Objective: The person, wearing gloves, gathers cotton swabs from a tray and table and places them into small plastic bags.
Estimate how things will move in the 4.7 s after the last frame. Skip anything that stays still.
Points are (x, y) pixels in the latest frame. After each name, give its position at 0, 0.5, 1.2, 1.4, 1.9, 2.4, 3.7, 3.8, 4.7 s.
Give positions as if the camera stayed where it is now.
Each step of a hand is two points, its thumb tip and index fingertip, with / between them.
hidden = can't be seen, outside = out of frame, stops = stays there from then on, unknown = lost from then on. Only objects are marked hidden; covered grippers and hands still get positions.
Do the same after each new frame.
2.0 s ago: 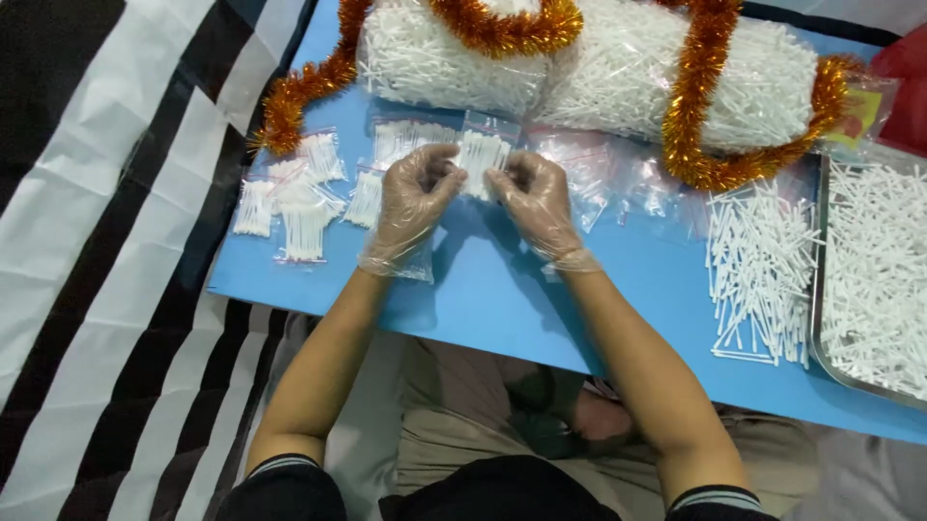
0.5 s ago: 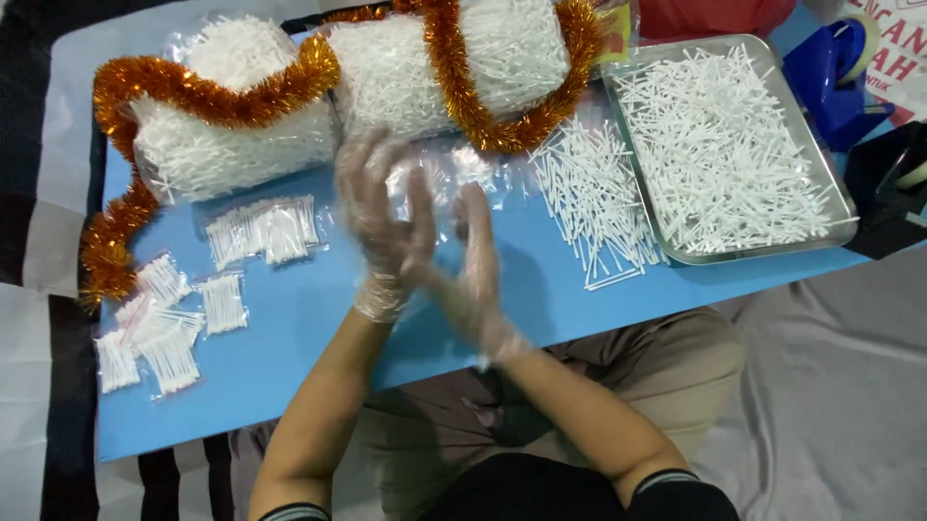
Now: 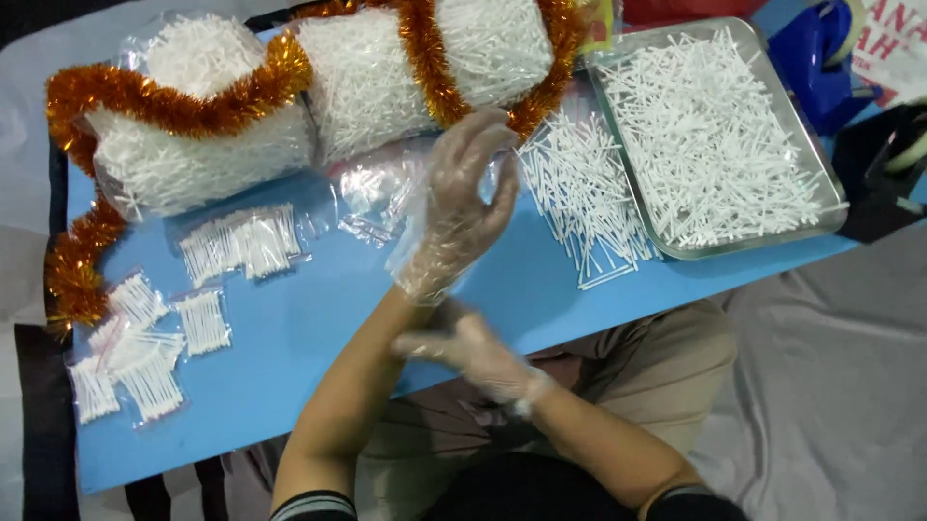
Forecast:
left hand: (511, 156)/(515, 136) (500, 163)/(510, 140) (543, 283)/(549, 275) (536, 269)/(533, 273) (539, 265)/(542, 258) (526, 247)/(512, 194) (517, 200)/(494, 150) (524, 173)/(511, 112) (551, 211)/(550, 195)
right hand: (365, 361)/(394, 298) (400, 314)/(399, 265) (578, 152)/(562, 139) (585, 156)/(575, 132) (562, 155)/(577, 136) (488, 198)/(497, 164) (564, 204)/(589, 172) (544, 231)/(583, 142) (581, 171)/(600, 143)

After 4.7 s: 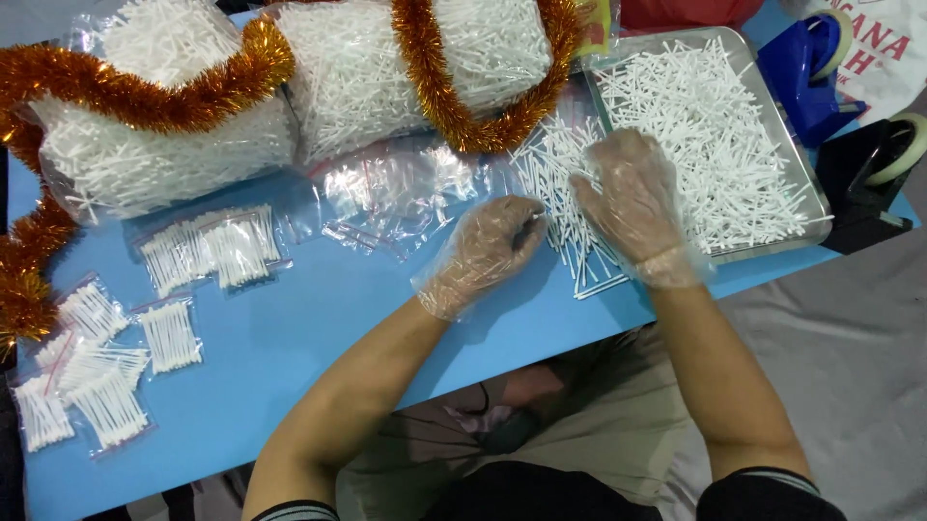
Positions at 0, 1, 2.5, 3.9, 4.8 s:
white cotton swab: hidden hidden (506, 199) (445, 259) (425, 284)
left hand: (543, 226)/(542, 210) (527, 206)/(536, 200) (498, 197)/(507, 202) (432, 252)/(430, 233) (413, 258)/(414, 257)
right hand: (570, 184)/(589, 156) (617, 136)/(617, 148) (529, 186)/(530, 206) (460, 273)/(476, 283) (528, 248)/(545, 246)

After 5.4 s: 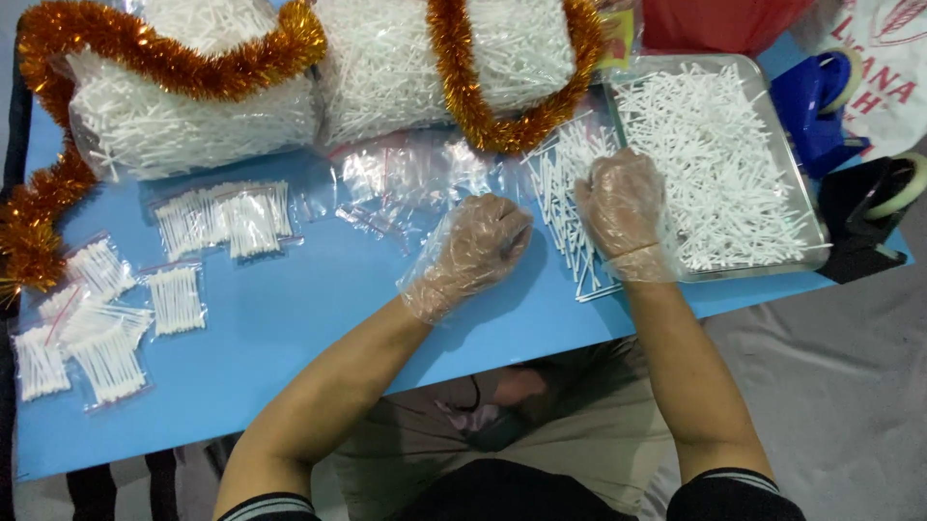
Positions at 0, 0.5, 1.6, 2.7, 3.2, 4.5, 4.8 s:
white cotton swab: hidden hidden (513, 206) (490, 206) (490, 214) (439, 256) (439, 256)
white cotton swab: hidden hidden hidden hidden hidden (511, 244) (466, 259)
left hand: (524, 227)/(523, 226) (517, 220)/(520, 218) (534, 217)/(532, 224) (510, 198)/(508, 196) (504, 196)/(505, 194) (473, 201)/(474, 193) (424, 258)/(424, 254)
right hand: (581, 182)/(598, 187) (610, 158)/(608, 168) (530, 205)/(529, 220) (516, 225)/(512, 234) (514, 232)/(510, 241) (493, 244)/(492, 260) (460, 266)/(467, 281)

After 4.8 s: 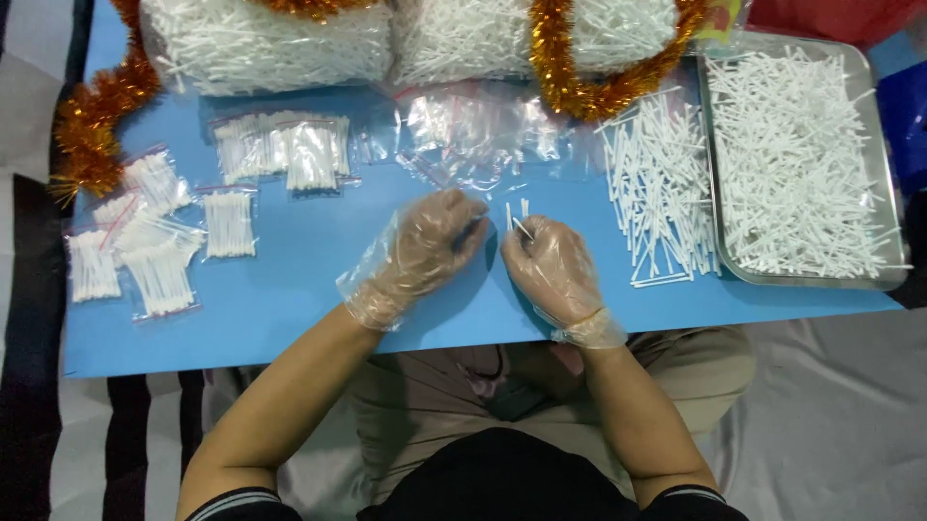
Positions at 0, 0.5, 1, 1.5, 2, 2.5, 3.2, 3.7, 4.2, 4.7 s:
white cotton swab: (521, 227) (535, 216) (515, 226) (551, 213) (590, 198) (573, 190) (568, 189) (577, 173) (564, 194) (537, 209)
left hand: (482, 220)/(483, 215) (478, 224)/(462, 238) (480, 228)/(464, 242) (576, 216)/(575, 213) (590, 172)/(586, 177) (565, 164)/(562, 179) (564, 166)/(563, 177) (573, 180)/(573, 183) (564, 180)/(567, 190) (499, 128)/(500, 134)
right hand: (516, 234)/(517, 251) (520, 226)/(528, 225) (506, 230)/(507, 221) (571, 238)/(584, 174) (633, 186)/(639, 162) (625, 178)/(638, 189) (641, 163)/(636, 177) (577, 187)/(569, 204) (563, 201)/(557, 223) (538, 232)/(546, 236)

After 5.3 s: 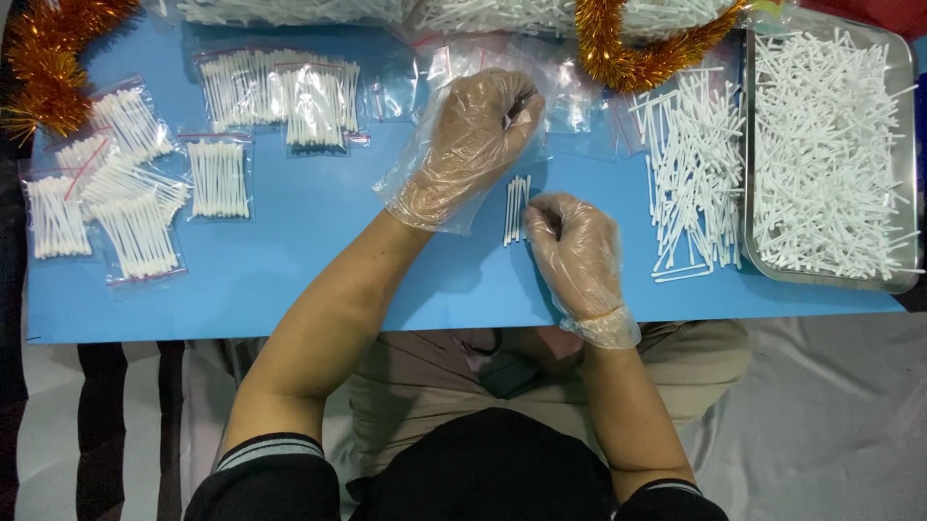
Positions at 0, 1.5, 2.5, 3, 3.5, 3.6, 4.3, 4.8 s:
white cotton swab: (527, 200) (541, 213) hidden hidden hidden hidden hidden hidden
white cotton swab: hidden hidden hidden (727, 147) (681, 135) (673, 134) (624, 175) (546, 195)
left hand: (536, 102)/(529, 107) (562, 122)/(548, 138) (660, 142)/(661, 125) (727, 150)/(724, 138) (678, 114)/(670, 121) (676, 108)/(662, 122) (637, 148)/(623, 147) (531, 218)/(517, 226)
right hand: (532, 221)/(532, 210) (682, 173)/(689, 182) (696, 149)/(698, 152) (727, 140)/(720, 145) (705, 161)/(686, 170) (728, 159)/(701, 159) (632, 201)/(617, 203) (533, 211)/(542, 220)

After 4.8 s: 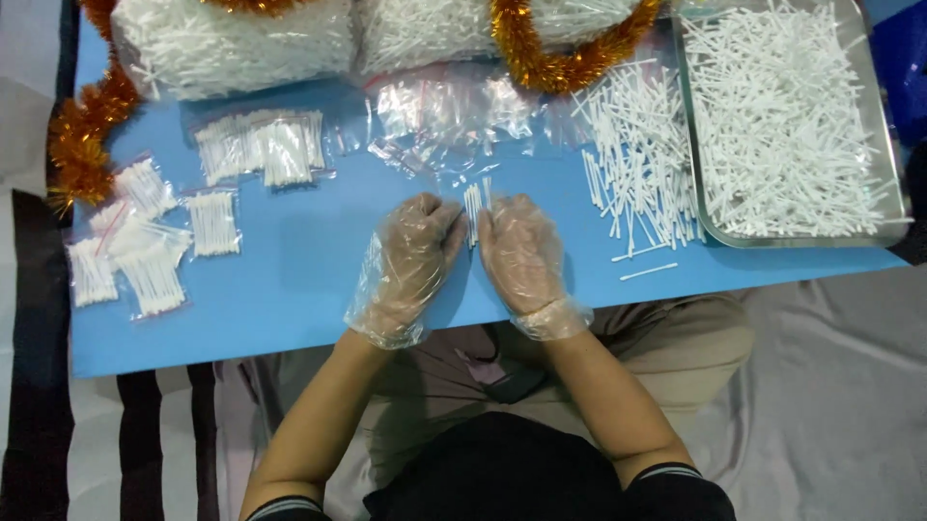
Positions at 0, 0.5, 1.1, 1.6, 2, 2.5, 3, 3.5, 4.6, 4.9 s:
white cotton swab: (647, 271) (647, 271) (647, 222) (646, 182) (679, 179) (694, 200) (588, 200) (491, 200) hidden hidden
white cotton swab: hidden hidden hidden (609, 179) (634, 176) (641, 206) (631, 192) (520, 131) (599, 158) (601, 158)
left hand: (466, 216)/(456, 225) (602, 194)/(579, 203) (619, 175)/(600, 187) (606, 163)/(596, 177) (637, 161)/(628, 177) (664, 191)/(637, 215) (641, 179)/(620, 201) (528, 145)/(530, 149) (599, 143)/(602, 147) (603, 148)/(604, 146)
right hand: (478, 211)/(491, 219) (623, 262)/(651, 247) (647, 195)/(642, 185) (635, 199)/(638, 187) (654, 195)/(655, 183) (679, 168)/(675, 184) (666, 171)/(658, 183) (494, 215)/(502, 227) (630, 149)/(633, 155) (640, 143)/(640, 154)

